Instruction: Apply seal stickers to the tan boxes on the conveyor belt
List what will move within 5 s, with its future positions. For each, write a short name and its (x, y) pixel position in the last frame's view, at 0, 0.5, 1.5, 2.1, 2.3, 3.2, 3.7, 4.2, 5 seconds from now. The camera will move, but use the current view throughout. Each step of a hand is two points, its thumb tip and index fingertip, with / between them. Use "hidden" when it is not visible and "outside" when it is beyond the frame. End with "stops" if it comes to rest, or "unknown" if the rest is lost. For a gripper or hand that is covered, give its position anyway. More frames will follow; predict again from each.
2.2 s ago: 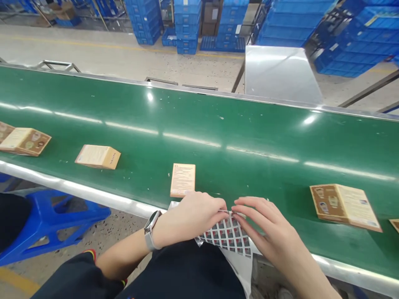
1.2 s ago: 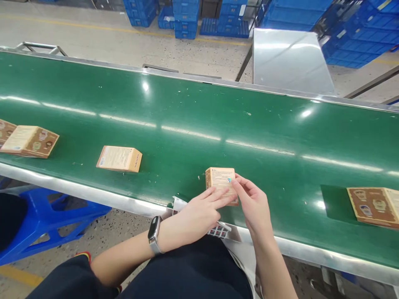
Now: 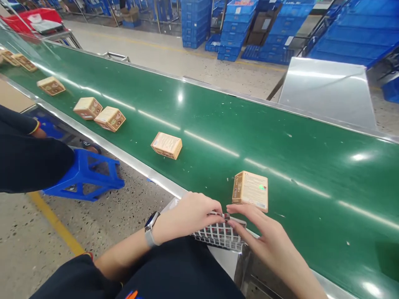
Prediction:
sheet of seal stickers: (218, 233) (176, 214) (186, 205) (203, 211) (207, 213) (203, 208) (199, 208) (183, 194) (188, 207)
tan box: (166, 145) (166, 145) (185, 152) (199, 157) (203, 159) (227, 166) stops
tan box: (110, 119) (110, 119) (110, 119) (110, 119) (110, 119) (110, 119) (110, 119) (161, 144) (173, 150)
left hand: (222, 222)/(218, 223) (177, 200)/(173, 201) (190, 200)/(186, 199) (206, 206)/(199, 205) (209, 207)/(203, 207) (199, 190)/(194, 195) (199, 197)/(193, 200) (170, 178)/(168, 182) (179, 198)/(176, 201)
right hand: (231, 219)/(226, 211) (201, 181)/(209, 166) (211, 155)/(213, 162) (216, 162)/(218, 168) (220, 164)/(223, 168) (212, 190)/(208, 183) (203, 189)/(199, 185) (214, 160)/(214, 159) (188, 150)/(190, 157)

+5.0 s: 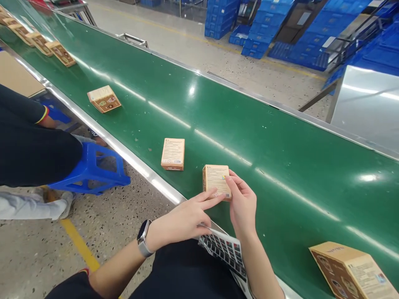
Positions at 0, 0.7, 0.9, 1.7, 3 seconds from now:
sheet of seal stickers: (223, 249) (233, 256) (238, 261) (232, 253) (232, 257)
tan box: (216, 181) (233, 193) (237, 197) (264, 219) (264, 219)
tan box: (173, 154) (173, 154) (173, 154) (173, 154) (241, 205)
left hand: (210, 233)/(206, 237) (222, 249)/(214, 247) (227, 252)/(222, 249) (220, 231)/(214, 235) (229, 249)/(220, 245)
right hand: (227, 176)/(225, 181) (244, 188)/(243, 193) (247, 190)/(260, 194) (248, 236)/(239, 224) (255, 200)/(251, 203)

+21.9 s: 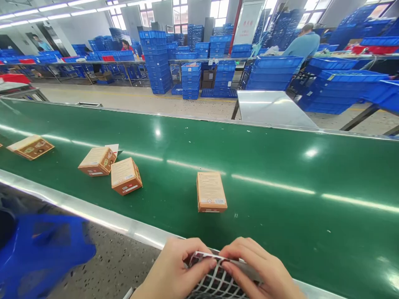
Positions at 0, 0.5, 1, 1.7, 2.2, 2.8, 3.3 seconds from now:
sheet of seal stickers: (217, 280) (220, 270) (236, 284) outside outside (228, 271) (235, 273)
tan box: (211, 192) (211, 192) (241, 200) (262, 204) (281, 206) (316, 215) (316, 215)
tan box: (127, 176) (127, 176) (127, 176) (127, 176) (127, 176) (127, 176) (210, 197)
left hand: (213, 260)/(211, 274) (213, 246)/(211, 266) (236, 268)/(235, 273) (264, 275)/(260, 283) (274, 273)/(271, 281) (221, 237)/(222, 259) (213, 246)/(217, 257)
right hand: (228, 258)/(223, 262) (237, 250)/(225, 253) (256, 190)/(254, 198) (270, 191)/(268, 199) (305, 194)/(313, 194) (246, 245)/(230, 246) (218, 185)/(219, 193)

